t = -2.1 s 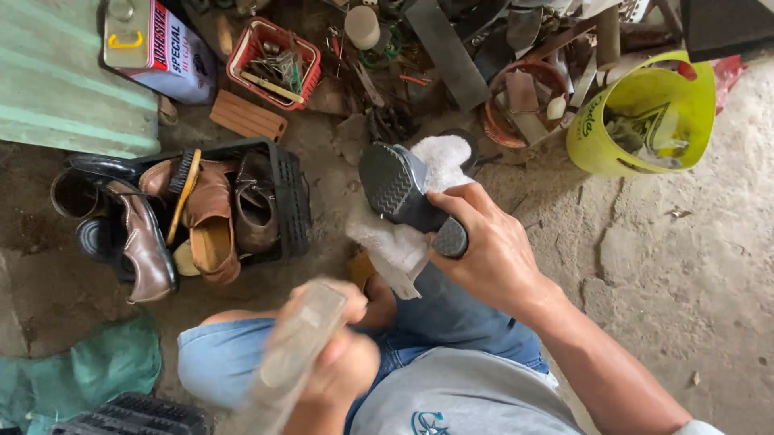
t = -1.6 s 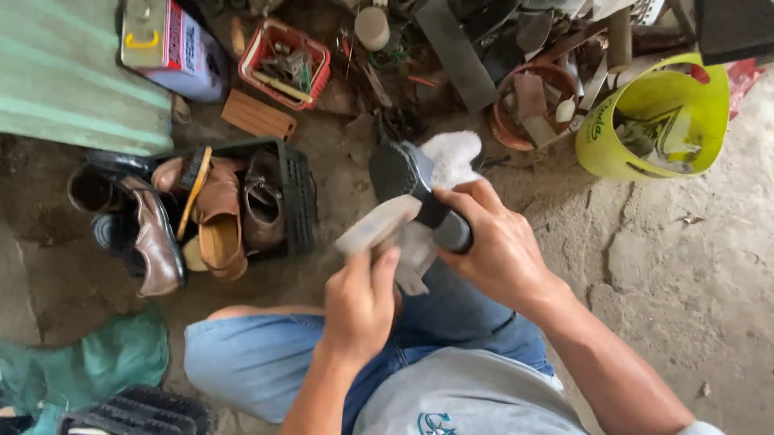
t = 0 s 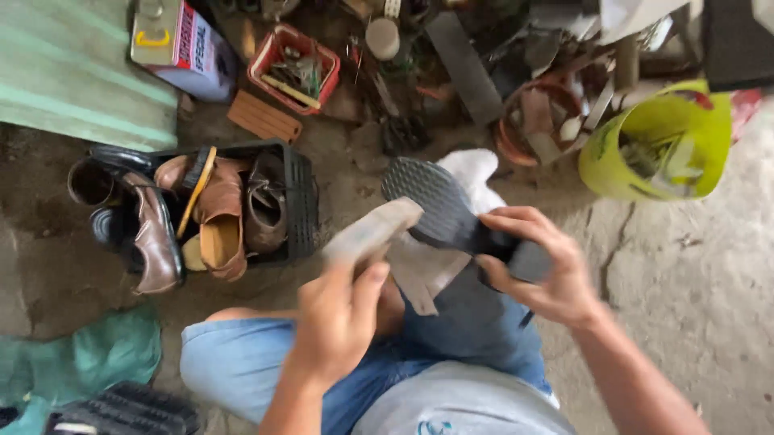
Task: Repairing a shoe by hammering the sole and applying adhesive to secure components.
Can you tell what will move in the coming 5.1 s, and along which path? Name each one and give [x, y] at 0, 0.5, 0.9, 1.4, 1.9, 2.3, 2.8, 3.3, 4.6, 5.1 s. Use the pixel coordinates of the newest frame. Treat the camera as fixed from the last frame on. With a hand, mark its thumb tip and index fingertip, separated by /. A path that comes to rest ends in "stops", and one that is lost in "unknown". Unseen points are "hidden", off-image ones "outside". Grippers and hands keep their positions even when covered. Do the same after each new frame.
wooden-handled metal hammer: [370, 239] [279, 329] [377, 241] [376, 208] [309, 196] [391, 202] [325, 358] [384, 255] [106, 271] [106, 271]
black block-heeled sandal: [466, 227] [470, 233] [485, 241] [476, 238] [447, 224] [450, 226] [440, 231] [455, 224] [251, 262] [257, 269]
left hand: [373, 274]/[369, 278] [350, 300]/[367, 296] [386, 267]/[379, 272] [352, 217]/[362, 244] [325, 211]/[348, 222] [391, 235]/[381, 240] [381, 302]/[385, 283] [386, 272]/[379, 262] [246, 274]/[271, 243] [285, 300]/[280, 281]
right hand: [481, 255]/[483, 218] [491, 263]/[489, 225] [509, 276]/[506, 239] [499, 256]/[490, 223] [473, 246]/[464, 212] [469, 254]/[457, 214] [465, 263]/[456, 218] [478, 263]/[473, 220] [284, 335]/[271, 244] [263, 318]/[241, 219]

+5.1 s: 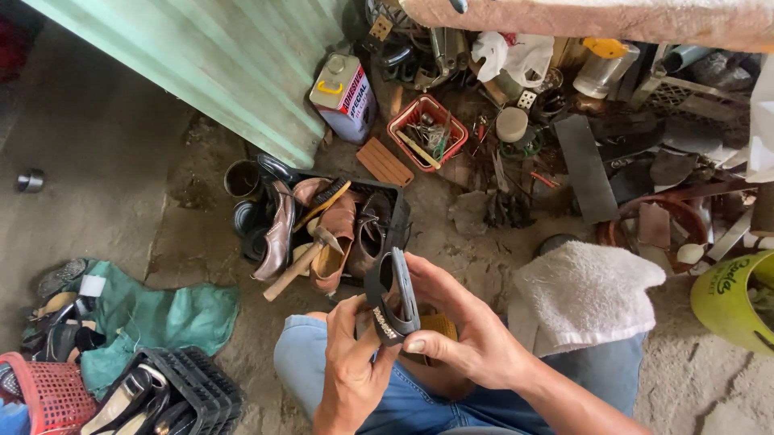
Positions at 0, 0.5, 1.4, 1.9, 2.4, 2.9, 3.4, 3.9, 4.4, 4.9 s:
black block-heeled sandal: [393, 300] [414, 296] outside outside outside outside outside hidden hidden hidden
black block-heeled sandal: hidden hidden outside outside outside [662, 290] [656, 296] [679, 309] [642, 321] [646, 327]
black textured rubber sole piece: hidden hidden outside outside outside [433, 87] [493, 337] [614, 359] [608, 349] [634, 355]
left hand: [401, 333]/[400, 315] [407, 346]/[370, 301] outside outside outside [406, 95]/[415, 133] [469, 325]/[463, 316] [588, 350]/[592, 355] [579, 346]/[579, 349] [580, 347]/[573, 355]
right hand: [412, 345]/[401, 257] [453, 327]/[436, 236] outside outside outside [715, 259]/[708, 256] [681, 286]/[628, 247] [730, 319]/[646, 263] [733, 319]/[631, 279] [742, 328]/[636, 286]

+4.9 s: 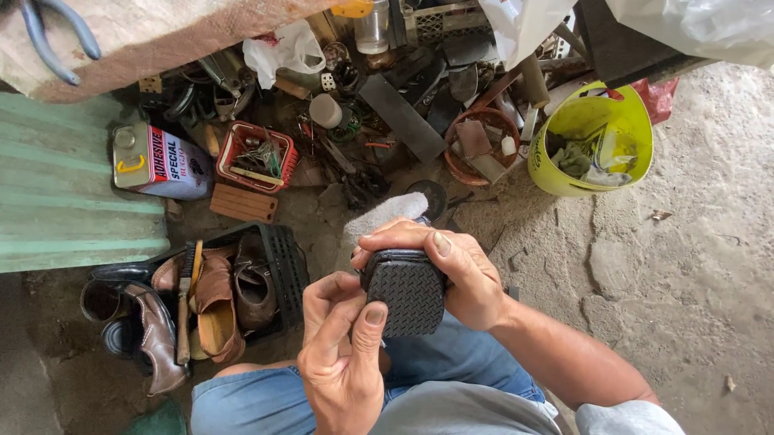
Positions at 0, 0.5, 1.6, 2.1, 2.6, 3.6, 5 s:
black block-heeled sandal: [403, 268] [407, 275] [353, 291] [335, 286] [318, 287] [280, 270] [276, 249]
black textured rubber sole piece: [405, 297] [411, 302] [383, 296] [354, 291] [348, 276] [298, 316] [299, 306]
left hand: [375, 312]/[385, 316] [380, 312]/[392, 312] [355, 330]/[362, 333] [329, 319]/[331, 332] [292, 333]/[276, 331] [308, 340]/[265, 318] [272, 349]/[275, 321]
right hand: [434, 241]/[367, 244] [444, 257]/[379, 254] [410, 254]/[380, 242] [377, 260]/[359, 244] [363, 244]/[366, 248] [310, 302]/[309, 282] [293, 307]/[301, 303]

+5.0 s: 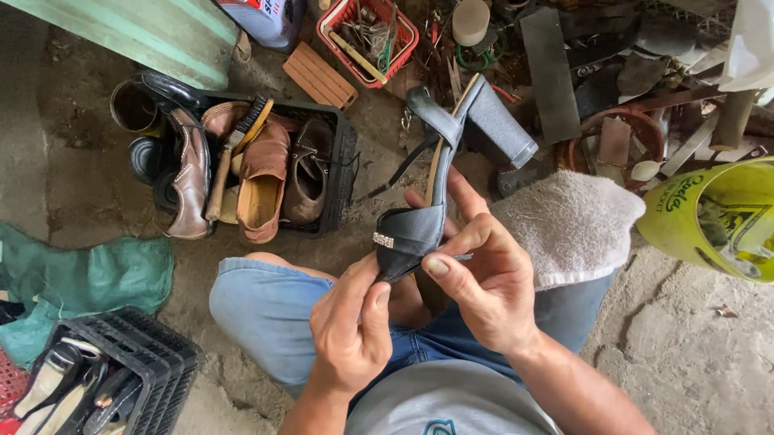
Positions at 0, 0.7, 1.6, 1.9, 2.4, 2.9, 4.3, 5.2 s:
black block-heeled sandal: [435, 181] [427, 185] [398, 211] [409, 235] [464, 275] [491, 260] [528, 208] [511, 214]
black textured rubber sole piece: [433, 262] [410, 268] [361, 279] [373, 307] hidden hidden [541, 238] [527, 244]
left hand: [377, 291]/[384, 258] [372, 285]/[387, 273] [325, 281]/[366, 294] [335, 309]/[377, 297] [420, 303]/[435, 255] [475, 262]/[491, 236] [230, 195]/[222, 194] [265, 220]/[261, 210]
right hand: [435, 263]/[444, 263] [416, 278]/[433, 257] [382, 333]/[387, 259] [408, 340]/[408, 285] [505, 324]/[488, 284] [524, 277]/[518, 247] [543, 228]/[556, 200] [497, 273]/[543, 207]

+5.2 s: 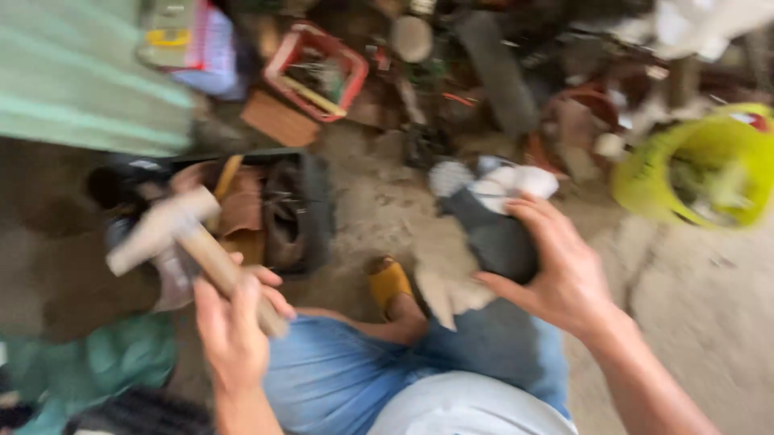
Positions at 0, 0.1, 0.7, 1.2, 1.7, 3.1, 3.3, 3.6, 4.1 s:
wooden-handled metal hammer: [193, 244] [290, 252] [322, 361] [437, 271] [437, 257] [462, 270] [367, 284] [355, 252] [477, 285]
black block-heeled sandal: [481, 220] [468, 224] [470, 228] [469, 231] [473, 231] [499, 246] [509, 220] [508, 220] [506, 242]
black textured rubber sole piece: [503, 247] [496, 249] [503, 257] [503, 265] [509, 262] [529, 279] [521, 256] [519, 258] [524, 278]
left hand: [242, 280]/[238, 269] [319, 294]/[317, 297] [412, 337]/[418, 342] [440, 307]/[430, 280] [426, 307]/[416, 270] [453, 308]/[449, 268] [418, 305]/[425, 300] [397, 296]/[411, 293] [467, 307]/[470, 270]
right hand: [482, 280]/[510, 207] [473, 281]/[499, 210] [474, 286]/[501, 218] [475, 303]/[501, 220] [476, 296]/[503, 228] [506, 308]/[526, 238] [493, 280]/[535, 214] [492, 284]/[536, 221] [531, 263]/[539, 230]

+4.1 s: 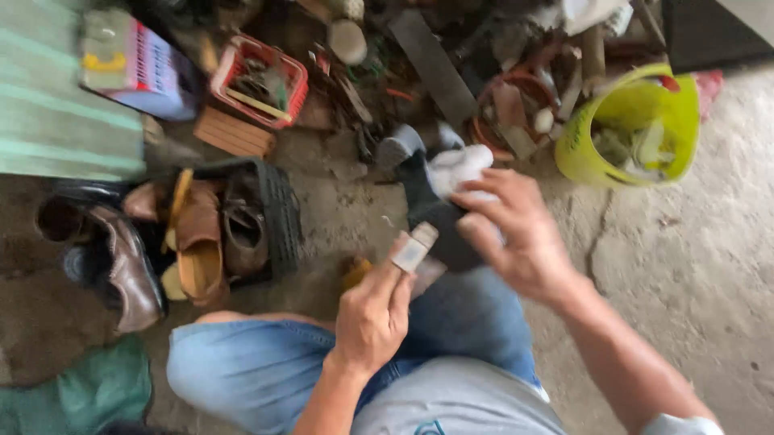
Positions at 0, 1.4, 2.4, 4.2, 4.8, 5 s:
wooden-handled metal hammer: [411, 251] [314, 312] [436, 278] [382, 242] [392, 241] [394, 219]
black block-heeled sandal: [429, 205] [473, 168] [555, 201] [447, 207] [436, 210] [432, 206]
black textured rubber sole piece: [450, 237] [447, 208] [521, 156] [413, 187] [402, 190] [399, 180]
left hand: [405, 274]/[403, 238] [360, 295]/[363, 269] [437, 286]/[420, 291] [388, 267]/[381, 250] [400, 272]/[399, 251] [399, 248]/[398, 235]
right hand: [454, 221]/[457, 190] [485, 123]/[513, 103] [582, 208]/[586, 208] [464, 241]/[465, 189] [454, 251]/[453, 193] [450, 256]/[446, 193]

